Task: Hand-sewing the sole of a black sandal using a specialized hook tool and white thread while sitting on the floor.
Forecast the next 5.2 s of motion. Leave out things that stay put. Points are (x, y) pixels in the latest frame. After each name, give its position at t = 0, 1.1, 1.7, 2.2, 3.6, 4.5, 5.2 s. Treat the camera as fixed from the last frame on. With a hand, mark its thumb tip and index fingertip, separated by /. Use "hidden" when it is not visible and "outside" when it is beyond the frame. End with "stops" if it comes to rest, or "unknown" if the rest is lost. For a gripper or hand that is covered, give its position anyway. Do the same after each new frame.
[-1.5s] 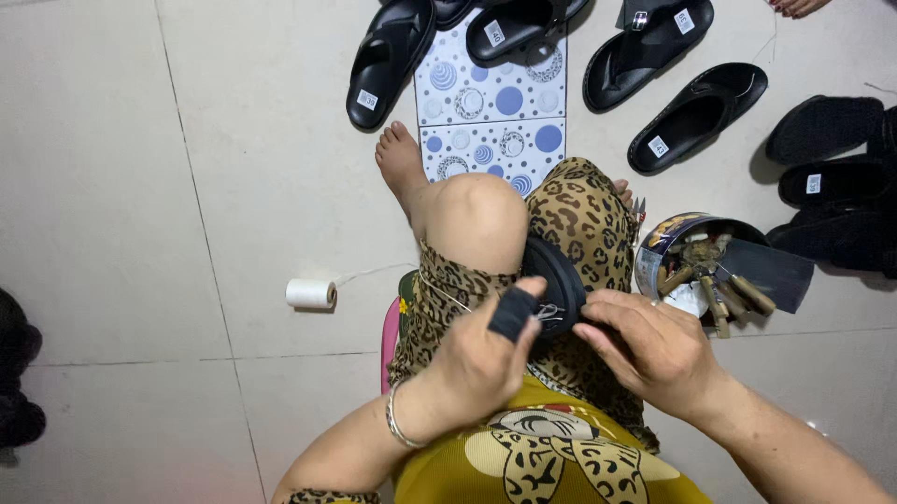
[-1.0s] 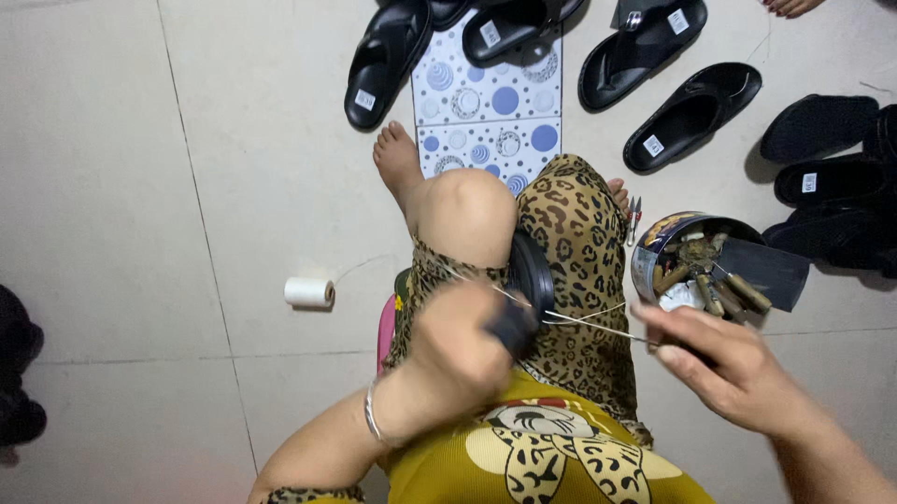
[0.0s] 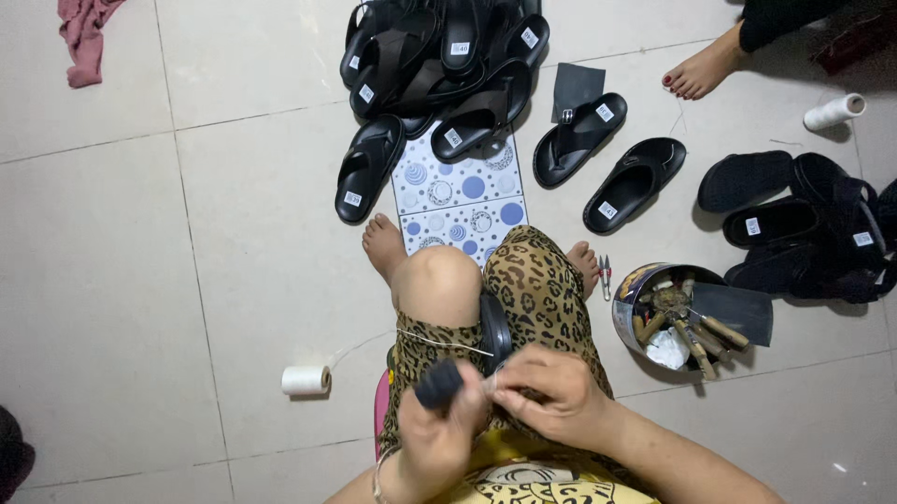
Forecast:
sewing hook tool: (530, 393) (536, 348) (561, 360) (532, 349) (590, 365) (790, 290) (572, 377)
white thread strand: (488, 381) (437, 312) (465, 344) (479, 339) (498, 349) (577, 330) (515, 371)
left hand: (479, 391)/(486, 403) (375, 226)/(387, 234) (484, 370)/(480, 310) (511, 364)/(490, 312) (468, 341)/(463, 313) (500, 350)/(470, 303) (482, 353)/(508, 358)
right hand: (495, 392)/(491, 381) (523, 325)/(536, 361) (578, 374)/(529, 348) (537, 369)/(535, 351) (578, 374)/(579, 399) (790, 266)/(803, 275) (551, 387)/(543, 348)

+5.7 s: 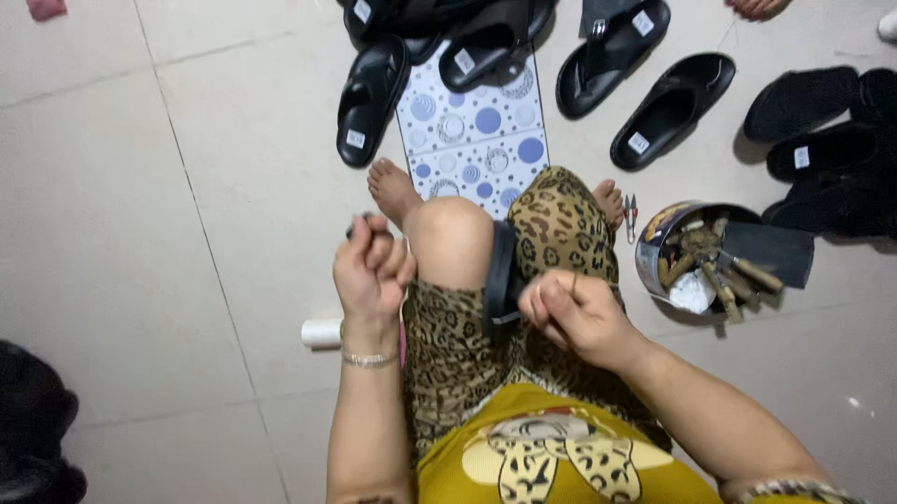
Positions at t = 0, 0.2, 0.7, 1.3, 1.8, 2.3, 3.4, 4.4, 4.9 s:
black sandal with white stitching: (502, 274) (502, 274) (515, 285) (518, 277) (541, 279) (534, 286) (520, 287) (528, 305) (518, 289)
sewing hook tool: (563, 316) (665, 246) (588, 322) (577, 314) (580, 316) (718, 322) (564, 358) (566, 365) (567, 369)
white thread strand: (505, 318) (525, 325) (525, 325) (520, 311) (467, 320) (593, 312) (549, 360) (576, 371) (470, 331)
left hand: (356, 216)/(381, 223) (366, 244)/(381, 263) (523, 339)/(504, 262) (511, 314)/(504, 288) (536, 343)/(548, 314) (507, 315)/(483, 268) (523, 349)/(494, 300) (512, 377)/(538, 381) (339, 214)/(361, 210)
right hand: (545, 291)/(549, 322) (637, 236)/(647, 186) (606, 337)/(555, 316) (564, 321)/(556, 302) (565, 325)/(559, 297) (692, 326)/(657, 278) (534, 353)/(540, 356) (735, 249)/(769, 220) (541, 361)/(529, 386)

